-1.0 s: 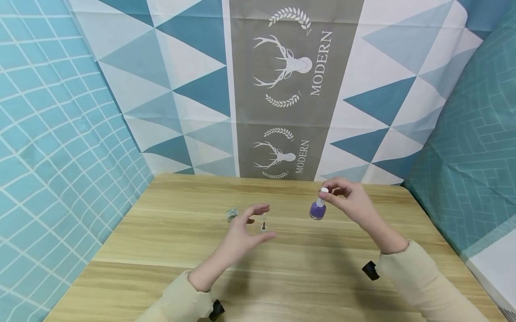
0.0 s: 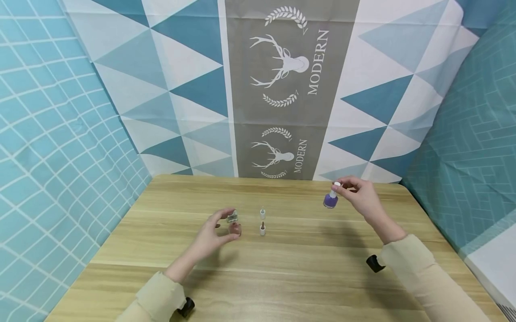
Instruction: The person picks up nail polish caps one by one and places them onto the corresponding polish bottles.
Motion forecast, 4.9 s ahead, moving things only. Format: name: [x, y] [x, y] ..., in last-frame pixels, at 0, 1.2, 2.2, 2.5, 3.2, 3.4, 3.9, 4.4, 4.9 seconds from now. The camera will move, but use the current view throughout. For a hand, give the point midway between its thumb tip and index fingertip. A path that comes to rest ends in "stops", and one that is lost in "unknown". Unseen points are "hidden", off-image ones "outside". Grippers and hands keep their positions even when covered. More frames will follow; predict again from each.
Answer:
purple nail polish bottle with white cap: [331, 198] [331, 209] stops
right hand: [331, 186] [331, 198] [332, 201] [335, 194] [309, 198] [301, 202] [282, 213] [268, 223] [262, 228]

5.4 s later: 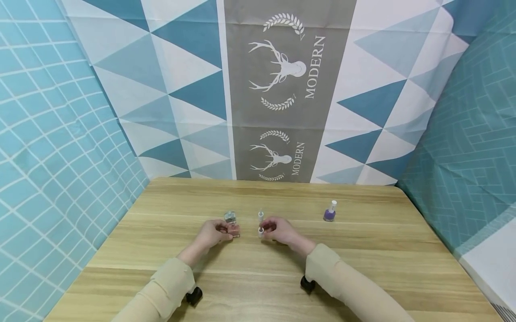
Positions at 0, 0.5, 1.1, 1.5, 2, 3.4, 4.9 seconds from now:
pink nail polish bottle: [234, 231] [234, 231] [234, 231] [236, 229] [240, 219] [272, 206] [291, 219]
white cap with pink brush: [261, 233] [261, 232] [267, 231] [280, 226] [294, 213] [318, 186] [314, 202]
left hand: [226, 235] [226, 235] [227, 235] [229, 232] [233, 222] [265, 208] [285, 222]
right hand: [256, 235] [255, 235] [261, 235] [274, 229] [288, 217] [313, 189] [311, 203]

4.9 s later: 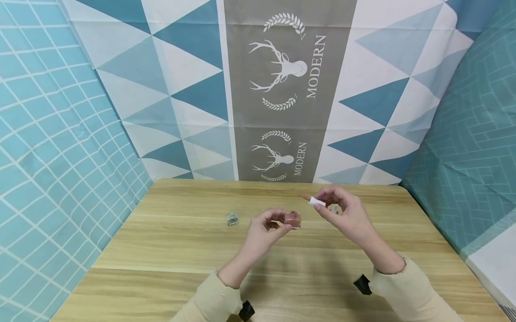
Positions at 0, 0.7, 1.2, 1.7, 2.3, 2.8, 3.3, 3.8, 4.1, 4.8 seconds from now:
pink nail polish bottle: [293, 220] [293, 224] [294, 225] [295, 227] [297, 228] stops
white cap with pink brush: [316, 202] [316, 207] [313, 210] [312, 212] [310, 212] [309, 214] [307, 215] [305, 216] stops
left hand: [287, 222] [288, 226] [288, 227] [289, 228] stops
right hand: [313, 204] [311, 209] [308, 212] [307, 215] [303, 216] [302, 217] [300, 219] [299, 221] [298, 222] [295, 223]

